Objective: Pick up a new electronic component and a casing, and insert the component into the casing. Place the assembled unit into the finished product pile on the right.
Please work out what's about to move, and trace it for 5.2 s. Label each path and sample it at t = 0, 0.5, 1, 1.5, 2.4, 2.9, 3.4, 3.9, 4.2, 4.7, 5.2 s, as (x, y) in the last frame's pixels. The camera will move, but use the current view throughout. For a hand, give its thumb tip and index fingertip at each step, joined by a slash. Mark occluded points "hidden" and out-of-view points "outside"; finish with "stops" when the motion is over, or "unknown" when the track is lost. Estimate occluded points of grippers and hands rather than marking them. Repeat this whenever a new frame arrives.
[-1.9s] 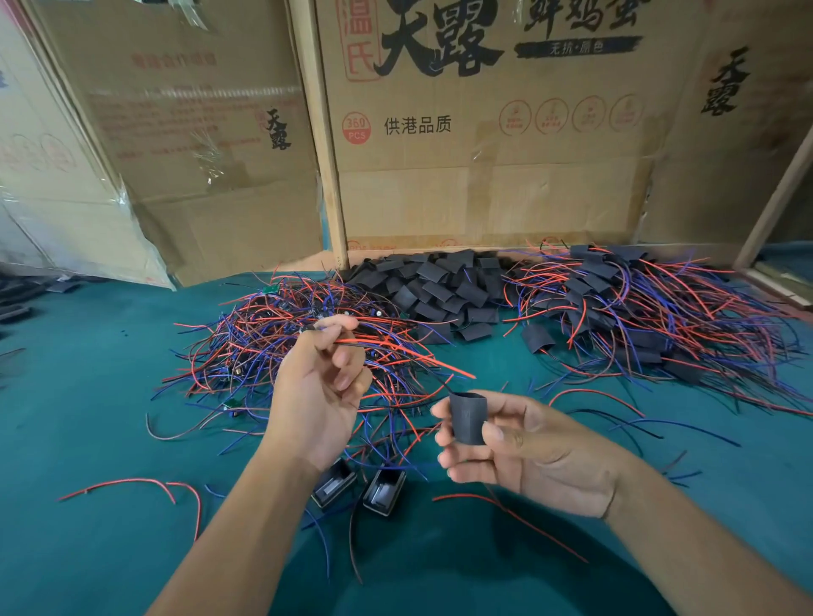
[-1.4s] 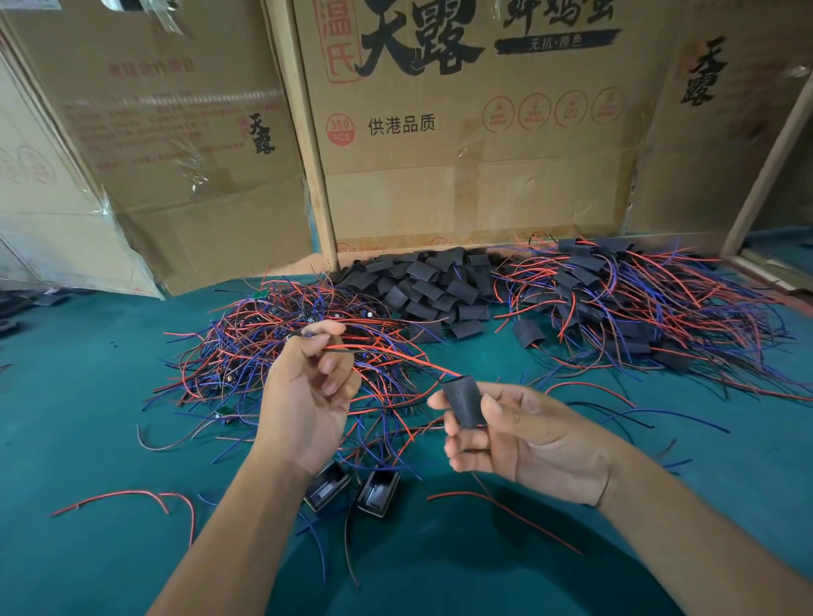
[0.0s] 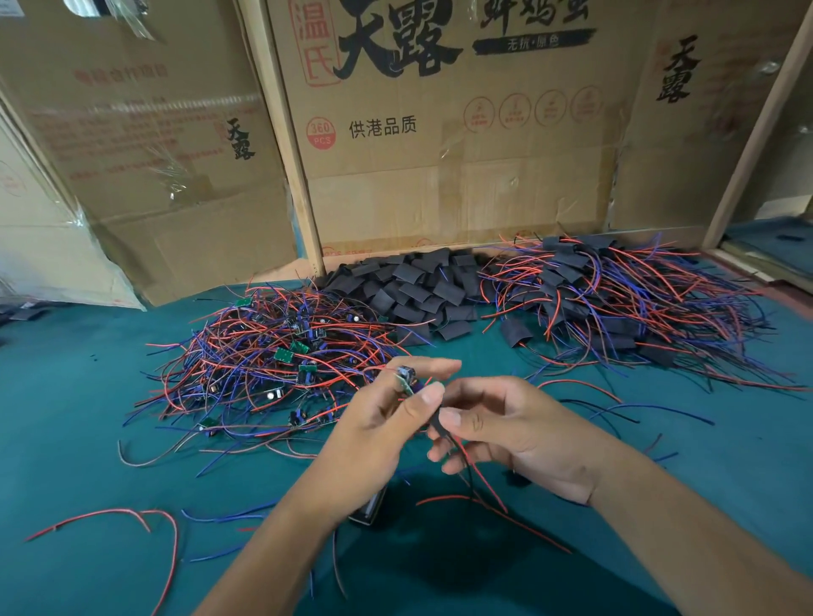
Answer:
black sleeve casing: (438, 417) (436, 394) (433, 404) (454, 379) (456, 381) (456, 373) (459, 379) (453, 390) (449, 394) (459, 387) (458, 388)
small circuit board with wires: (408, 378) (408, 381) (414, 383) (418, 368) (412, 372) (416, 372) (420, 373) (423, 385) (425, 387) (435, 388) (437, 389)
left hand: (439, 388)/(457, 374) (414, 385)/(431, 358) (415, 365)/(438, 335) (406, 366)/(448, 398) (412, 380)/(414, 376) (418, 379)/(424, 367) (416, 378)/(425, 385) (424, 385)/(428, 408) (430, 393)/(444, 379) (427, 394)/(431, 374) (425, 396)/(444, 390)
right hand: (437, 417)/(420, 413) (427, 418)/(418, 382) (419, 427)/(417, 405) (442, 396)/(431, 380) (449, 405)/(442, 373) (446, 397)/(443, 359) (452, 397)/(450, 351) (448, 403)/(440, 354) (443, 412)/(433, 363) (450, 400)/(439, 367) (451, 398)/(438, 374)

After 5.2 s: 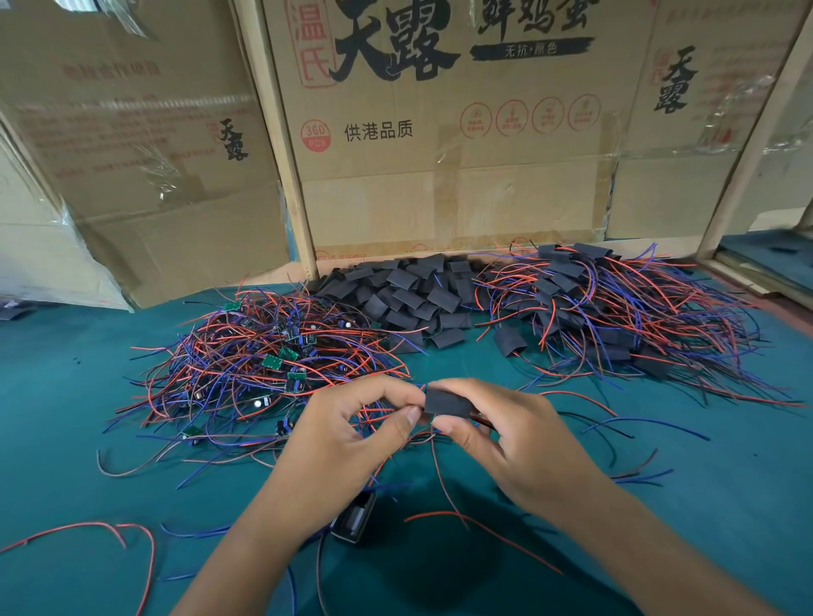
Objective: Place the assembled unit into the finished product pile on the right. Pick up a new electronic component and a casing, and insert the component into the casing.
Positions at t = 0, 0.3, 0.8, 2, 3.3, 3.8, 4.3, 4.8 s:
black sleeve casing: (448, 404) (446, 407) (564, 231) (557, 250) stops
small circuit board with wires: (427, 403) (428, 408) (554, 233) hidden hidden hidden hidden hidden
black sleeve casing: hidden hidden hidden (381, 363) (435, 387) (485, 346) (449, 360) (452, 358)
small circuit board with wires: hidden hidden hidden hidden (262, 364) (264, 353) (243, 346) (237, 350)
left hand: (415, 411)/(434, 405) (418, 411)/(430, 413) (366, 384)/(372, 389) (355, 357)/(355, 357) (274, 379)/(267, 360) (306, 347)/(305, 355) (264, 339)/(258, 367) (258, 348)/(257, 363)
right hand: (441, 414)/(429, 386) (442, 413)/(443, 400) (554, 232)/(575, 224) (379, 366)/(376, 360) (436, 398)/(433, 376) (494, 351)/(480, 359) (454, 382)/(438, 347) (456, 377)/(454, 334)

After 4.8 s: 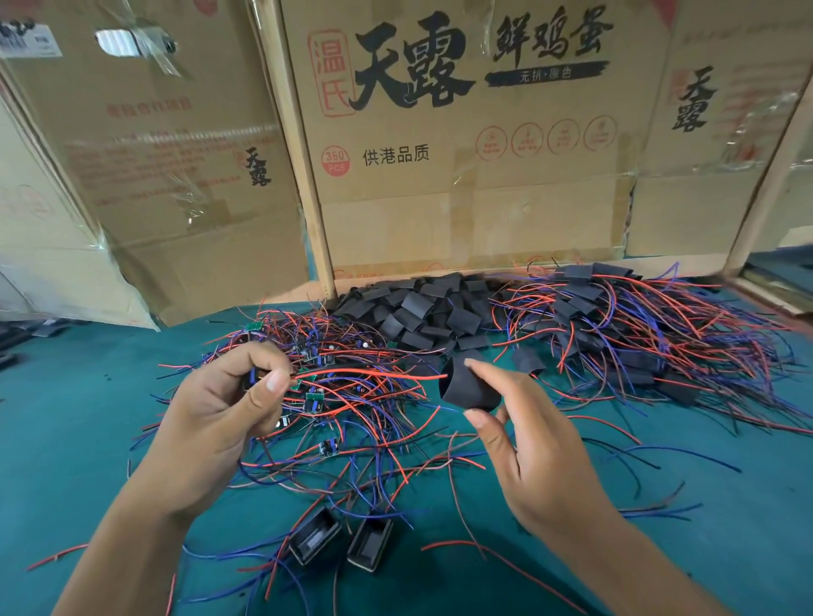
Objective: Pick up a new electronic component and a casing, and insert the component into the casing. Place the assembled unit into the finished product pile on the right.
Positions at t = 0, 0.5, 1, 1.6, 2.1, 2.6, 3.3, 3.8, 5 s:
black sleeve casing: (469, 385) (463, 389) (461, 390) (420, 434) (433, 420) (434, 419) (432, 423) (432, 428) (561, 238)
small circuit board with wires: (260, 377) (261, 386) (262, 387) (349, 418) (394, 412) (396, 418) (402, 420) (412, 421) (542, 238)
left hand: (280, 377)/(278, 389) (285, 389)/(284, 396) (286, 393)/(287, 400) (379, 434)/(386, 408) (390, 427)/(407, 398) (389, 425)/(409, 411) (395, 432)/(400, 412) (409, 433)/(416, 426) (360, 408)/(354, 364)
right hand: (473, 405)/(471, 360) (468, 409)/(462, 367) (465, 409)/(462, 369) (430, 453)/(426, 418) (440, 437)/(428, 397) (444, 431)/(435, 394) (442, 433)/(430, 400) (451, 428)/(427, 414) (560, 243)/(557, 230)

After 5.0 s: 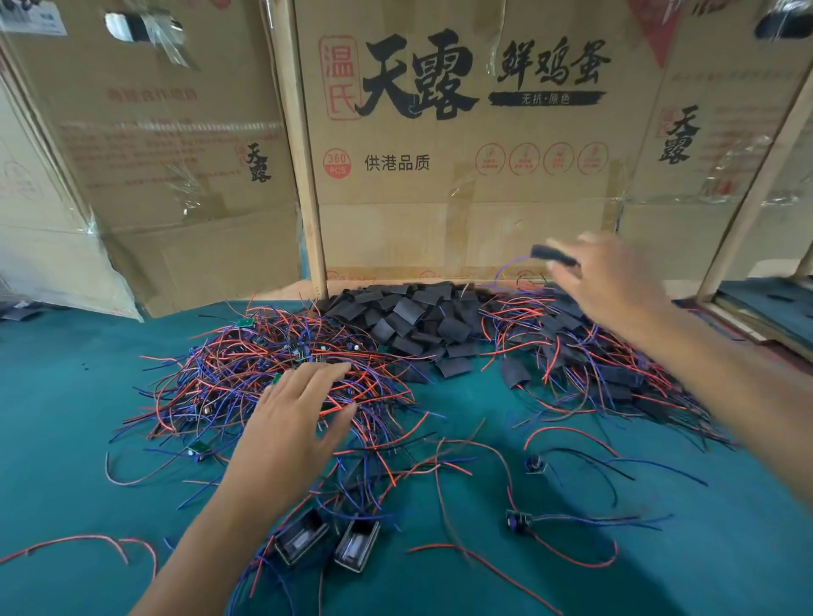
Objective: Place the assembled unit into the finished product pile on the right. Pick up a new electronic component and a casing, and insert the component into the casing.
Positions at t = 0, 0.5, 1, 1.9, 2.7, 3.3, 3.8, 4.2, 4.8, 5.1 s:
black sleeve casing: (554, 255) (560, 284) stops
black sleeve casing: hidden hidden hidden (397, 438) (431, 434) (436, 428) (445, 422) (454, 415) (459, 410) (449, 412)
left hand: (353, 410)/(349, 366) (307, 415)/(310, 402) (305, 410)/(307, 401) (413, 456)/(403, 398) (275, 408)/(273, 408) (312, 406)/(302, 394) (302, 423)/(290, 413) (316, 418)/(311, 409) (279, 360)/(276, 341) (280, 357)/(281, 349)
right hand: (552, 260)/(550, 248) (450, 336)/(455, 343) (441, 326)/(445, 338) (408, 441)/(408, 452) (426, 433)/(428, 418) (430, 425)/(433, 415) (437, 417)/(439, 408) (446, 410)/(450, 402) (453, 406)/(456, 398) (435, 427)/(437, 404)

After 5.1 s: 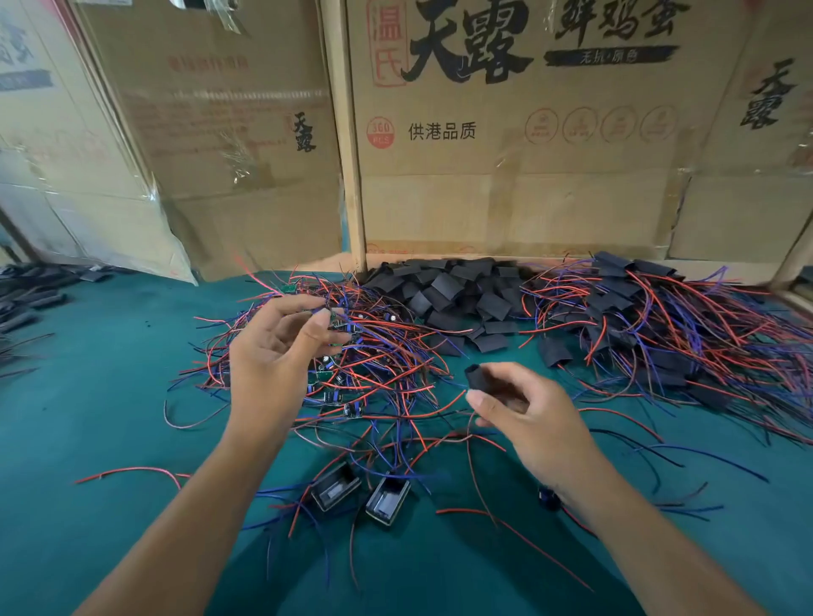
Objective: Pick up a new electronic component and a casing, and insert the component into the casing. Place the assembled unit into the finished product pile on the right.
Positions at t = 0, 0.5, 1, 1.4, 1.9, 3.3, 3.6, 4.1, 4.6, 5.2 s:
black sleeve casing: (484, 382) (474, 396) (466, 394) (460, 403) (459, 404) (462, 399) (462, 413) (574, 262) (589, 258) (609, 254)
small circuit board with wires: (330, 316) (332, 320) (344, 326) (345, 327) (341, 328) (439, 393) (442, 404) (565, 260) hidden hidden
left hand: (320, 316)/(322, 308) (319, 316)/(325, 313) (331, 321)/(335, 319) (331, 322)/(335, 321) (328, 321)/(329, 322) (434, 391)/(428, 404) (439, 404)/(431, 416) (416, 377)/(410, 405) (425, 400)/(409, 412) (328, 362)/(326, 345)
right hand: (470, 396)/(472, 374) (466, 413)/(462, 380) (465, 415)/(455, 379) (459, 422)/(448, 385) (454, 423)/(445, 383) (457, 415)/(456, 379) (458, 427)/(456, 396) (568, 262)/(579, 256) (608, 244)/(619, 251) (478, 312)/(476, 318)

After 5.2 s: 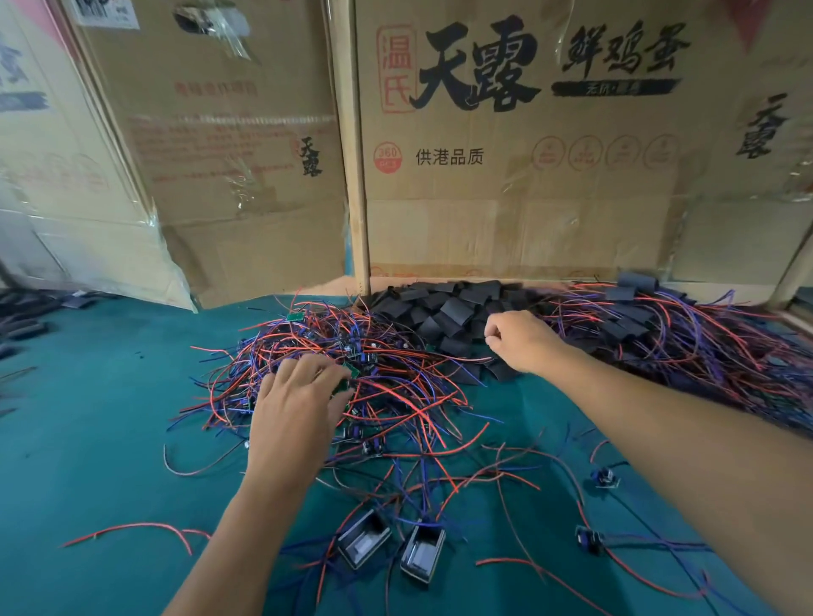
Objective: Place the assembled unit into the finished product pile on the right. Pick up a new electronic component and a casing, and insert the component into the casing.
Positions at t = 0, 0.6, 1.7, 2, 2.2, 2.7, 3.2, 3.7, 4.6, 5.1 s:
black sleeve casing: hidden hidden (465, 427) (462, 441) (459, 447) (464, 467) (419, 528) (405, 541) (405, 536) (449, 467)
small circuit board with wires: hidden (310, 341) (425, 401) (424, 398) (428, 400) (346, 348) (331, 339) (337, 341) (337, 343) (394, 367)
left hand: (345, 396)/(343, 378) (296, 336)/(317, 342) (417, 391)/(446, 382) (413, 388)/(443, 382) (420, 393)/(450, 387) (332, 346)/(358, 335) (320, 338)/(344, 327) (326, 339)/(349, 329) (323, 342)/(349, 332) (392, 361)/(409, 355)
right hand: (492, 338)/(490, 344) (449, 332)/(467, 335) (469, 445)/(457, 413) (456, 473)/(458, 445) (452, 475)/(457, 469) (457, 491)/(465, 485) (409, 559)/(429, 538) (392, 560)/(389, 556) (402, 550)/(384, 531) (440, 489)/(427, 470)

